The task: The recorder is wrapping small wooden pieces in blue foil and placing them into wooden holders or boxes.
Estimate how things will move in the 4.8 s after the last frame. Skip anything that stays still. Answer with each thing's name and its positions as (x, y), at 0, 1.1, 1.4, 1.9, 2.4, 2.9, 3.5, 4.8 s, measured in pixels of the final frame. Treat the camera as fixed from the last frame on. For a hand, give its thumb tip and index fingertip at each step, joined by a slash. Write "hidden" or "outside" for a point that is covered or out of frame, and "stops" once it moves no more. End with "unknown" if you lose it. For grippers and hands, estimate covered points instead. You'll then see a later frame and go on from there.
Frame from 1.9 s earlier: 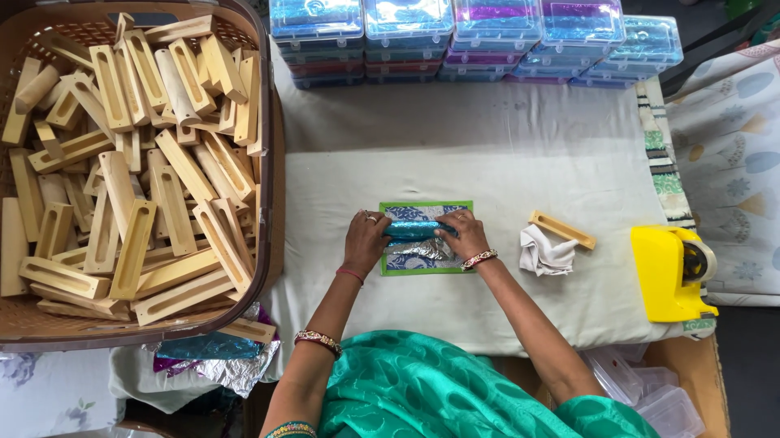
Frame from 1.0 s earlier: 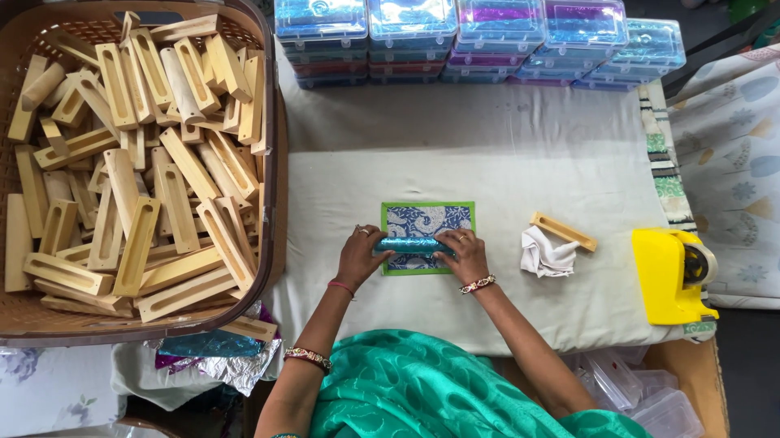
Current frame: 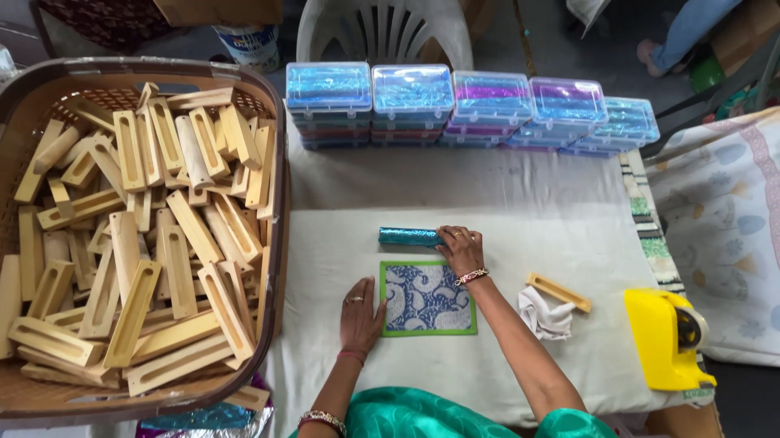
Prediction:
white wiping cloth: (545, 315) (545, 315) (545, 315) (547, 334) (525, 334) (542, 317) (532, 314) (413, 334)
slotted wooden holder: (133, 314) (133, 314) (133, 314) (133, 314) (133, 314) (157, 302) (399, 279) (392, 313)
left hand: (384, 300)/(370, 277) (368, 301)/(351, 284) (355, 299)/(339, 282) (379, 333)/(370, 315) (271, 384)/(272, 371) (176, 306)/(153, 296) (388, 282)/(391, 290) (370, 306)/(385, 316)
right hand: (436, 247)/(437, 231) (423, 269)/(428, 250) (445, 328)/(443, 310) (513, 313)/(532, 287) (506, 304)/(516, 282) (519, 298)/(535, 273) (498, 297)/(510, 271) (398, 309)/(390, 289)

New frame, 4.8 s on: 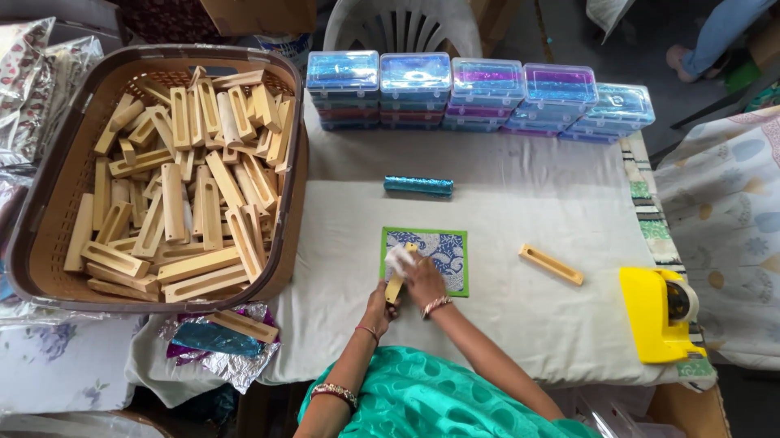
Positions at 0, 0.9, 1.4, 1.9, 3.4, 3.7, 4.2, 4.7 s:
white wiping cloth: (401, 260) (423, 239) (428, 241) (391, 278) (398, 256) (412, 242) (418, 243) (403, 242)
slotted wooden holder: (399, 277) (404, 269) (403, 264) (403, 259) (392, 262) (398, 259) stops
left hand: (383, 279)/(396, 289) (399, 288)/(396, 277) (390, 279)/(404, 285) (388, 290)/(392, 298) (390, 280)/(377, 255) (396, 280)/(390, 246) (399, 277)/(390, 245) (404, 261)/(388, 221)
right hand: (406, 278)/(400, 260) (424, 253)/(422, 238) (433, 255)/(430, 243) (407, 293)/(390, 280) (409, 275)/(400, 263) (418, 257)/(412, 250) (424, 257)/(416, 248) (406, 265)/(399, 240)

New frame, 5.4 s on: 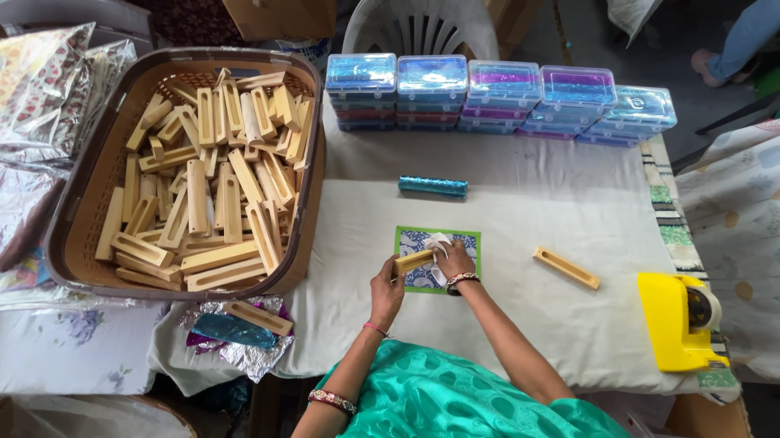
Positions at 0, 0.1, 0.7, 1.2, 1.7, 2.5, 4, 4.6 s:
white wiping cloth: (439, 249) (434, 248) (451, 256) (424, 261) (443, 259) (451, 256) (432, 258) (450, 250)
slotted wooden holder: (416, 259) (417, 262) (425, 265) (411, 270) (423, 266) (426, 272) (425, 267) (429, 266)
left hand: (404, 273)/(397, 254) (404, 274)/(403, 256) (413, 273)/(403, 252) (414, 277)/(414, 258) (417, 274)/(410, 256) (410, 277)/(406, 268) (425, 277)/(421, 271) (421, 281)/(421, 270)
right hand: (435, 248)/(436, 242) (431, 253)/(431, 245) (454, 265)/(453, 255) (426, 276)/(419, 266) (445, 268)/(440, 262) (453, 262)/(448, 248) (440, 279)/(426, 256) (447, 259)/(449, 242)

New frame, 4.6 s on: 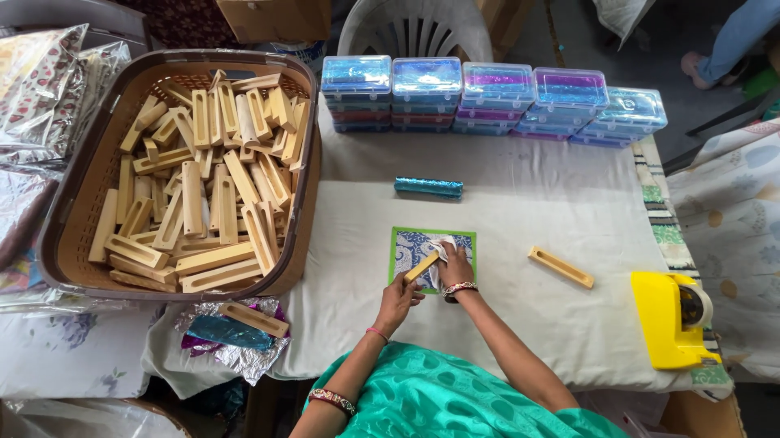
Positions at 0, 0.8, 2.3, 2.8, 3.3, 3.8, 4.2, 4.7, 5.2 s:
white wiping cloth: (442, 251) (433, 257) (442, 255) (426, 260) (434, 262) (446, 257) (430, 260) (418, 264) (445, 254)
slotted wooden holder: (422, 266) (415, 268) (417, 263) (413, 261) (415, 266) (418, 262) (412, 272) (406, 273) (418, 274)
left hand: (413, 281)/(414, 271) (412, 281)/(408, 266) (407, 269)/(397, 255) (417, 270)/(414, 242) (409, 275)/(405, 256) (409, 277)/(401, 252) (408, 283)/(396, 260) (405, 280)/(404, 252) (410, 282)/(401, 276)
right hand: (440, 260)/(442, 243) (434, 272)/(429, 260) (442, 266)/(440, 254) (436, 275)/(418, 255) (432, 280)/(427, 252) (448, 271)/(445, 249) (431, 278)/(425, 253) (425, 288)/(413, 261) (439, 272)/(443, 247)

